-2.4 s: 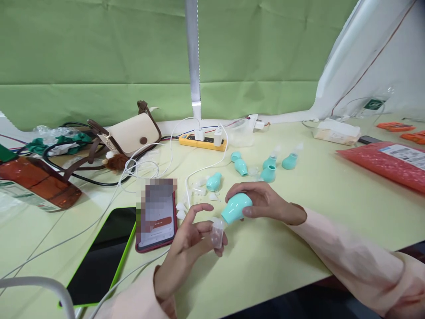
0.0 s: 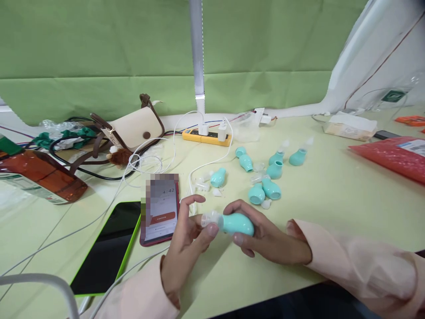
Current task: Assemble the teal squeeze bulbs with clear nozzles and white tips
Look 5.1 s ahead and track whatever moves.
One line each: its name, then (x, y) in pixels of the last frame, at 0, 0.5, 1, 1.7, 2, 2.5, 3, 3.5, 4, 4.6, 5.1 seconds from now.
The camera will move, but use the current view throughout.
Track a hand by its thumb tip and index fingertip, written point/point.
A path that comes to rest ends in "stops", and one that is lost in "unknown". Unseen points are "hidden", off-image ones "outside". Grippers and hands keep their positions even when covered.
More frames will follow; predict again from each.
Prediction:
teal squeeze bulb: (238, 225) (183, 208) (190, 221) (203, 236) (204, 234) (204, 232) (204, 236) (206, 232) (207, 238) (305, 170) (289, 171)
clear plastic nozzle: (211, 221) (159, 189) (211, 203) (228, 226) (230, 229) (227, 229) (227, 232) (229, 226) (225, 226) (313, 155) (298, 159)
white silicone tip: hidden hidden hidden (242, 221) (244, 226) (237, 228) (238, 231) (237, 225) (232, 224) (318, 146) (307, 147)
left hand: (216, 222)/(211, 209) (174, 201)/(182, 195) (206, 215)/(201, 208) (219, 238)/(216, 225) (225, 239)/(222, 233) (228, 239)/(224, 226) (228, 243)/(224, 229) (229, 242)/(224, 223) (223, 235)/(221, 220) (221, 239)/(230, 228) (219, 238)/(230, 234)
right hand: (231, 239)/(226, 221) (218, 245)/(205, 220) (202, 255)/(201, 246) (251, 220)/(244, 213) (254, 229)/(244, 221) (248, 234)/(238, 225) (246, 239)/(237, 234) (246, 222)/(236, 219) (237, 219)/(233, 226) (311, 141)/(312, 143) (305, 139)/(307, 137)

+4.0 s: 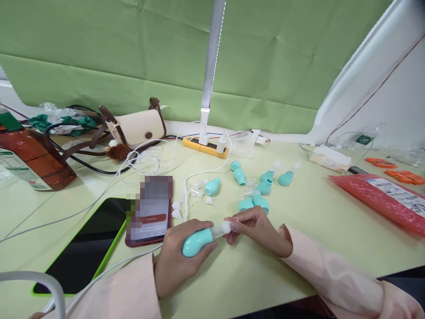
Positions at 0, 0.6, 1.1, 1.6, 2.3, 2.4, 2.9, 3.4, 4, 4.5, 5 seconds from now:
teal squeeze bulb: (197, 243) (292, 188) (279, 187) stops
clear plastic nozzle: (217, 231) (300, 176) (288, 177) stops
white silicone tip: (226, 227) (304, 169) (296, 167) stops
teal squeeze bulb: (246, 205) (246, 205) (246, 205) (247, 208) (184, 210) (179, 210) (189, 213) (201, 226) (211, 247) (205, 223) (203, 223)
left hand: (214, 241)/(212, 227) (211, 245)/(221, 234) (209, 244)/(220, 240) (210, 242)/(217, 242) (188, 210)/(187, 199) (184, 208)/(182, 196) (194, 217)/(194, 206) (204, 230)/(210, 216) (214, 252)/(221, 241) (205, 230)/(212, 217) (203, 236)/(212, 228)
right hand: (229, 226)/(224, 233) (298, 164)/(299, 167) (294, 162)/(295, 161) (248, 215)/(240, 201) (218, 220)/(211, 203) (213, 217)/(207, 201) (214, 206)/(210, 200) (198, 200)/(196, 190) (206, 196)/(200, 195) (210, 196)/(205, 196) (213, 194)/(204, 191)

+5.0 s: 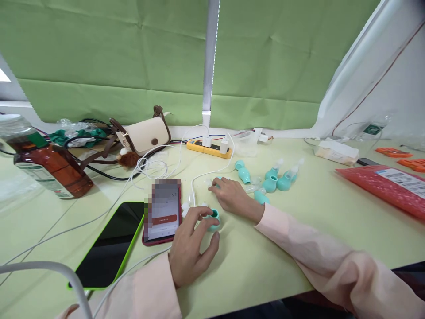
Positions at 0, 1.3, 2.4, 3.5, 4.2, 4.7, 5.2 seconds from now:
clear plastic nozzle: hidden (192, 202) (194, 202) (200, 206) (203, 207) (203, 210) (195, 210)
small white valve plug: hidden hidden (224, 200) (210, 197) (208, 204) (206, 208) hidden
left hand: (213, 233)/(221, 225) (195, 203)/(184, 190) (199, 205)/(188, 196) (205, 210)/(197, 192) (205, 211)/(201, 194) (207, 214)/(202, 194) (195, 204)/(199, 193)
right hand: (220, 193)/(211, 191) (231, 190)/(226, 191) (226, 201)/(225, 202) (210, 201)/(205, 203) (210, 209)/(205, 205) (208, 212)/(204, 207) (222, 191)/(219, 193)

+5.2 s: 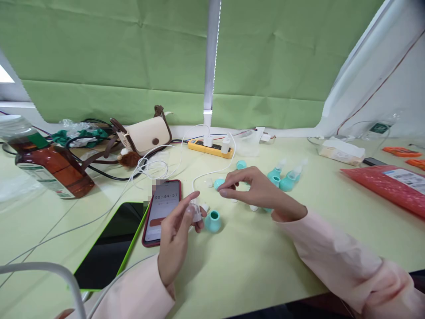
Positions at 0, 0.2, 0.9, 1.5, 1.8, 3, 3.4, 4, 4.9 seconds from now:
teal squeeze bulb: (213, 222) (213, 222) (224, 218) (231, 223) (236, 227) (231, 238) (237, 243) (233, 246) (231, 237)
clear plastic nozzle: (195, 212) (194, 213) (204, 215) (208, 212) (209, 215) (211, 235) (213, 236) (210, 239) (208, 233)
left hand: (195, 206)/(199, 194) (192, 204)/(199, 193) (202, 210)/(206, 203) (210, 213)/(204, 198) (213, 214)/(210, 214) (206, 223)/(202, 244) (211, 227)/(206, 242) (212, 228)/(200, 251) (217, 229)/(204, 246)
right hand: (222, 193)/(220, 194) (225, 206)/(220, 195) (227, 230)/(218, 214) (229, 235)/(221, 222) (234, 235)/(225, 223) (221, 242)/(221, 242) (225, 226)/(228, 254) (224, 256)/(220, 237) (223, 250)/(221, 233)

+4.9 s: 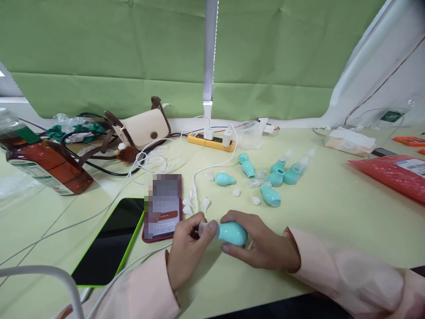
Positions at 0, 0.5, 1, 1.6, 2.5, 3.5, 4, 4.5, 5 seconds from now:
teal squeeze bulb: (232, 233) (213, 231) (205, 234) (203, 243) (261, 154) (261, 160) stops
clear plastic nozzle: (209, 229) (214, 216) (224, 222) (221, 229) (268, 138) (266, 147) stops
white silicone tip: (236, 192) (236, 192) (242, 208) (231, 225) (272, 128) (269, 139) stops
teal squeeze bulb: (224, 179) (224, 179) (224, 179) (224, 179) (224, 179) (224, 179) (224, 179) (224, 174) (230, 208)
white silicone tip: (256, 200) (256, 200) (256, 200) (256, 200) (256, 200) (247, 198) (215, 223) (215, 227) (217, 219)
left hand: (217, 225)/(204, 242) (217, 225)/(217, 217) (224, 232)/(220, 224) (223, 237)/(224, 232) (219, 233)/(226, 223) (220, 234)/(227, 233) (219, 224)/(221, 220) (220, 225)/(221, 223) (216, 220)/(219, 217)
right hand: (224, 247)/(222, 228) (233, 212)/(230, 194) (241, 209)/(236, 206) (238, 229)/(229, 221) (274, 130)/(273, 136) (248, 202)/(246, 202) (219, 201)/(217, 189) (219, 177)/(215, 168) (233, 197)/(229, 197)

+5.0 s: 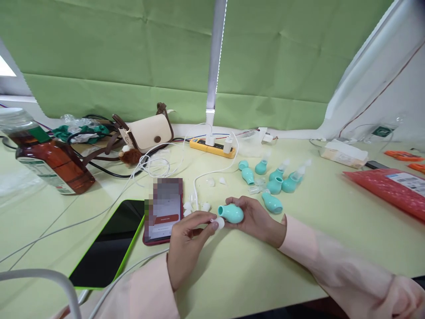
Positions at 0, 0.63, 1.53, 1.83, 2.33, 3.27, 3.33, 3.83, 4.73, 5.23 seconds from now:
teal squeeze bulb: (232, 213) (231, 201) (230, 185) stops
white silicone tip: (219, 222) (222, 229) (220, 235) (219, 237) (219, 237) (219, 237) (219, 237) hidden hidden hidden
clear plastic nozzle: (201, 188) (206, 199) (216, 224) (185, 198) (189, 199) (212, 212) (214, 213) (219, 218) (220, 221) (223, 225)
small white valve plug: hidden hidden hidden hidden (210, 205) (224, 216) (223, 218) (221, 226) (221, 227) (227, 222)
left hand: (218, 224)/(221, 221) (221, 228)/(222, 227) (217, 231)/(220, 222) (185, 204)/(186, 192) (192, 204)/(191, 190) (211, 209)/(211, 202) (212, 210)/(215, 205) (214, 218)/(222, 210) (215, 222)/(214, 227) (221, 230)/(221, 234)
right hand: (234, 202)/(230, 202) (210, 190)/(204, 185) (225, 221)/(221, 217) (208, 213)/(202, 208) (206, 205)/(200, 204) (226, 221)/(225, 217) (225, 223)/(225, 219) (224, 232)/(221, 229) (223, 234)/(223, 224) (225, 236)/(220, 223)

